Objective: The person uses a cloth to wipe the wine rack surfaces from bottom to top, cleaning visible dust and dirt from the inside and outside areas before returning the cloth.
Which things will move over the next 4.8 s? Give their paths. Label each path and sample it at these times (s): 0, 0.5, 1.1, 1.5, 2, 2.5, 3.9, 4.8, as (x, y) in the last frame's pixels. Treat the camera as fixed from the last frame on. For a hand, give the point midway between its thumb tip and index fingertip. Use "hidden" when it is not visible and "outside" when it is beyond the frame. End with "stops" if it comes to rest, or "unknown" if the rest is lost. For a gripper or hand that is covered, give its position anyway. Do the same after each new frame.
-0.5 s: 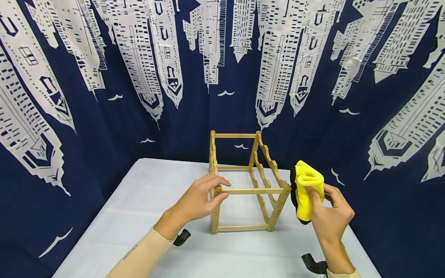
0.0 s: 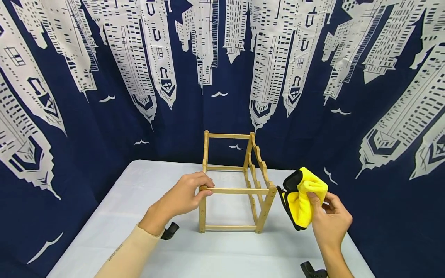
wooden wine rack: (232, 179) (225, 179) (223, 178) (214, 178) stops
yellow cloth with black trim: (302, 198) (297, 200) (272, 206) (256, 210) (254, 212) (240, 215) (231, 234) (235, 216)
left hand: (217, 192) (222, 183) (261, 191) (245, 193) (243, 195) (243, 194) (243, 192) (243, 191)
right hand: (319, 192) (309, 197) (281, 202) (266, 206) (261, 208) (245, 205) (234, 231) (242, 215)

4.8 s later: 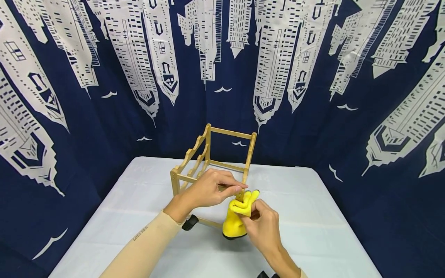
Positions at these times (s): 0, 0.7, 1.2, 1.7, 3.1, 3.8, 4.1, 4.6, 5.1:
wooden wine rack: (216, 176) (216, 178) (217, 178) (216, 179) (224, 176) stops
yellow cloth with black trim: (239, 214) (256, 201) (278, 199) (281, 201) (276, 203) (233, 206) (210, 211) (196, 213) (194, 214)
left hand: (248, 189) (249, 182) (250, 191) (240, 198) (190, 179) (191, 173) (192, 174) (194, 178) (194, 178)
right hand: (246, 213) (267, 205) (289, 203) (292, 205) (287, 207) (242, 214) (216, 214) (199, 212) (200, 218)

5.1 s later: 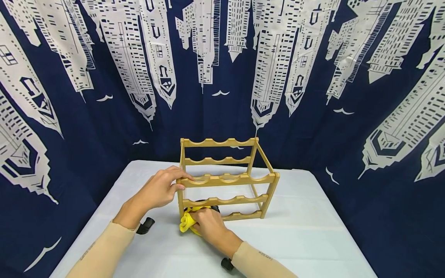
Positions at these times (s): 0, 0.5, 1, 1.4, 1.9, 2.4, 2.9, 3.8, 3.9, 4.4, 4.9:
yellow cloth with black trim: (193, 219) (196, 219) (187, 230) (187, 229) (197, 225) (221, 223) (245, 220) (241, 217) (238, 217) (224, 212) (202, 207)
right hand: (198, 223) (204, 223) (194, 228) (191, 224) (206, 221) (229, 218) (254, 216) (246, 214) (241, 214) (232, 208) (208, 201)

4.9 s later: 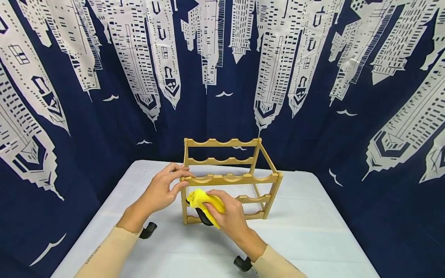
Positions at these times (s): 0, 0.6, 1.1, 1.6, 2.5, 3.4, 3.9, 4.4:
yellow cloth with black trim: (205, 205) (193, 202) (199, 203) (202, 204) (232, 205) (269, 199) (250, 193) (221, 173)
right hand: (211, 199) (196, 203) (203, 206) (207, 207) (237, 207) (272, 201) (257, 195) (227, 172)

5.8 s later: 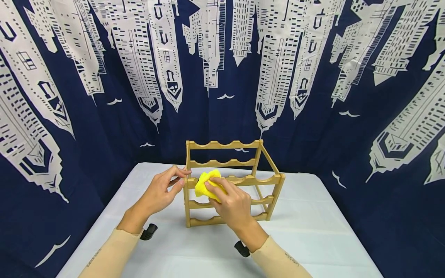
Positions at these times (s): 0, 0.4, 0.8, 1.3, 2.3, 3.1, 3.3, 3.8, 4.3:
yellow cloth with black trim: (208, 185) (221, 181) (233, 185) (244, 182) (280, 181) (297, 193) (301, 192) (295, 194) (287, 199)
left hand: (190, 181) (191, 182) (192, 183) (191, 183) (191, 182) (254, 181) (274, 178) (281, 177) (279, 182)
right hand: (211, 189) (226, 184) (239, 189) (251, 185) (285, 181) (304, 187) (309, 187) (302, 186) (293, 190)

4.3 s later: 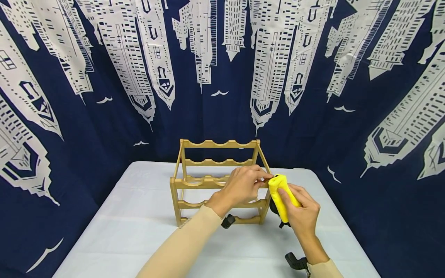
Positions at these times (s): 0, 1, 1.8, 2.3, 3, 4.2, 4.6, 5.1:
wooden wine rack: (220, 181) (220, 183) (220, 183) (220, 183) (220, 183) (221, 181) (222, 182) (229, 182)
yellow cloth with black trim: (281, 197) (274, 220) (270, 230) (280, 201) (296, 205) (282, 213) (273, 215) (257, 218)
left hand: (273, 180) (269, 186) (270, 185) (270, 184) (275, 192) (251, 201) (238, 203) (225, 201)
right hand: (287, 188) (274, 215) (271, 224) (282, 195) (303, 195) (287, 204) (276, 206) (259, 213)

